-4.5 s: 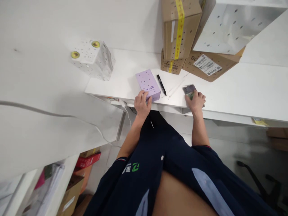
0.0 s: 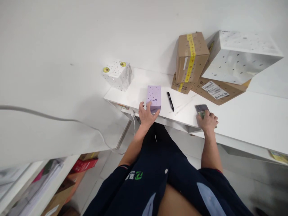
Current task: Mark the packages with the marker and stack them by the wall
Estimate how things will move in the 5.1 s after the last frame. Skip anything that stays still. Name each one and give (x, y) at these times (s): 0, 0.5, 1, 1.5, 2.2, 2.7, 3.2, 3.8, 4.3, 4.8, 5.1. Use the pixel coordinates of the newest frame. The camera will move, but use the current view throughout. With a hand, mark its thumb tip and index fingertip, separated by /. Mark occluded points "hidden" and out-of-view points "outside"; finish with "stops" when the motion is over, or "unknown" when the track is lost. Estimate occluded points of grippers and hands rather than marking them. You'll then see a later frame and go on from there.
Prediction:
small purple box: (154, 98) (148, 92) (136, 78) (135, 73) (135, 76) stops
black marker: (171, 101) (171, 101) (171, 101) (171, 101) (171, 101) (171, 101) (171, 101) (171, 103) (183, 102) (185, 104) (185, 104)
long cardboard box with yellow tape: (191, 58) (191, 58) (191, 58) (191, 58) (186, 52) (140, 85) (148, 101) (149, 100) (153, 102) (153, 102) (156, 99)
left hand: (158, 110)/(150, 103) (151, 104)/(145, 95) (137, 86)/(131, 78) (143, 81)/(132, 71) (200, 59)/(193, 46) (121, 93)/(119, 92) (129, 99)/(130, 100) (139, 110)/(135, 107) (138, 109)/(137, 106) (137, 109)/(137, 106) (141, 112)/(139, 104)
right hand: (199, 115)/(205, 111) (180, 109)/(180, 107) (181, 109)/(180, 108) (182, 109)/(180, 109) (183, 108)/(181, 109) (183, 109)/(181, 109) (182, 109)/(180, 109) (172, 104)/(175, 101) (185, 107)/(185, 105) (175, 102)/(168, 105) (174, 105)/(172, 101)

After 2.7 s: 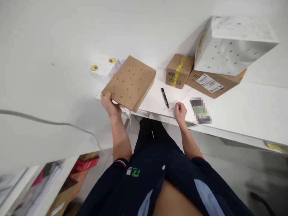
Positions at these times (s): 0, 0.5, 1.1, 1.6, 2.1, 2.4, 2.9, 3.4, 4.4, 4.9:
black marker: (165, 98) (165, 98) (164, 99) (177, 98) (177, 100) stops
long cardboard box with yellow tape: (130, 83) (141, 98) (142, 98) (146, 99) (146, 100) (148, 96) (152, 98) (154, 97) (153, 93) (149, 92)
left hand: (109, 93)/(108, 92) (120, 98)/(123, 99) (131, 109)/(128, 106) (130, 108)/(130, 105) (129, 108)/(130, 105) (133, 111)/(131, 103) (139, 112)/(137, 107) (140, 113)/(135, 105) (149, 114)/(143, 106) (145, 115)/(138, 102)
right hand: (177, 104)/(176, 105) (177, 105)/(175, 105) (167, 100)/(170, 96) (180, 102)/(180, 100) (168, 98)/(162, 102) (167, 102)/(166, 98) (167, 107)/(167, 103) (168, 107)/(168, 106) (167, 105)/(169, 105) (171, 102)/(168, 104)

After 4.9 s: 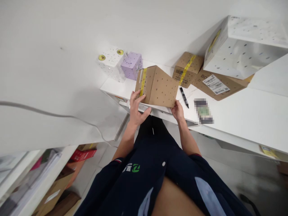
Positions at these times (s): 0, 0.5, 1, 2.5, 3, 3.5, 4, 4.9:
black marker: (184, 97) (184, 97) (184, 97) (183, 95) (205, 86) (178, 75) (167, 77) (163, 77)
long cardboard box with yellow tape: (157, 87) (155, 90) (157, 93) (154, 93) (158, 92) (160, 93) (163, 93) (162, 93)
left hand: (151, 108)/(145, 95) (146, 105)/(137, 91) (142, 103)/(135, 92) (141, 97)/(142, 88) (152, 96)/(149, 88) (158, 97)/(156, 89) stops
right hand: (177, 99)/(172, 101) (182, 99)/(175, 102) (187, 95)/(179, 93) (184, 98)/(185, 97) (200, 88)/(200, 86) (172, 70)/(167, 73) (157, 78)/(158, 81) (154, 79)/(154, 82)

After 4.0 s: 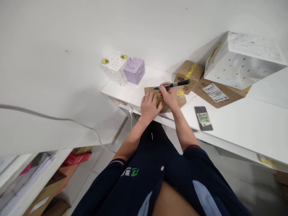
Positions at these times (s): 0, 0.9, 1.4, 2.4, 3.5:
black marker: (172, 85) (167, 84) (167, 84) (187, 107) (180, 111)
right hand: (160, 84)/(161, 87) (157, 86)/(157, 88) (157, 85)/(157, 88) (182, 109)/(184, 112) (196, 119)/(208, 115)

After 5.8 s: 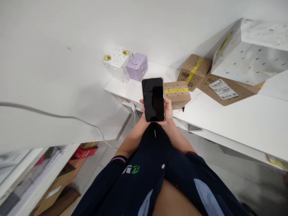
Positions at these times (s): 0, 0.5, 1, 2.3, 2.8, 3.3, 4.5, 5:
smartphone: (153, 100) (154, 100) (193, 100) (211, 117) stops
black marker: (184, 109) (184, 109) hidden (184, 103) stops
long cardboard box with yellow tape: (171, 95) (171, 95) (167, 96) (164, 94) (102, 39) stops
small cardboard box with yellow tape and label: (194, 71) (194, 71) (194, 71) (194, 71) (194, 71) (194, 71) (163, 92) (161, 94)
right hand: (161, 94)/(145, 95) (161, 96)/(146, 95) (204, 98)/(185, 93) (183, 106)/(186, 103) (184, 107)/(185, 103) (184, 107)/(185, 103) (184, 107)/(187, 102) (185, 106)/(188, 103)

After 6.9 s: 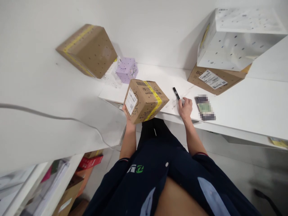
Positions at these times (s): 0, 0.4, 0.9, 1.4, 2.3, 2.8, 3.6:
black marker: (177, 96) (177, 96) (174, 89) (175, 92) (177, 96) (177, 95) (174, 95)
small cardboard box with yellow tape and label: (146, 101) (143, 99) (156, 97) (158, 93) (159, 94) (158, 95) (155, 92)
right hand: (180, 100)/(182, 98) (181, 100)/(182, 98) (168, 99)/(171, 89) (165, 102)/(167, 90) (176, 100)/(179, 97) (178, 99)/(179, 99) (173, 97)/(175, 100)

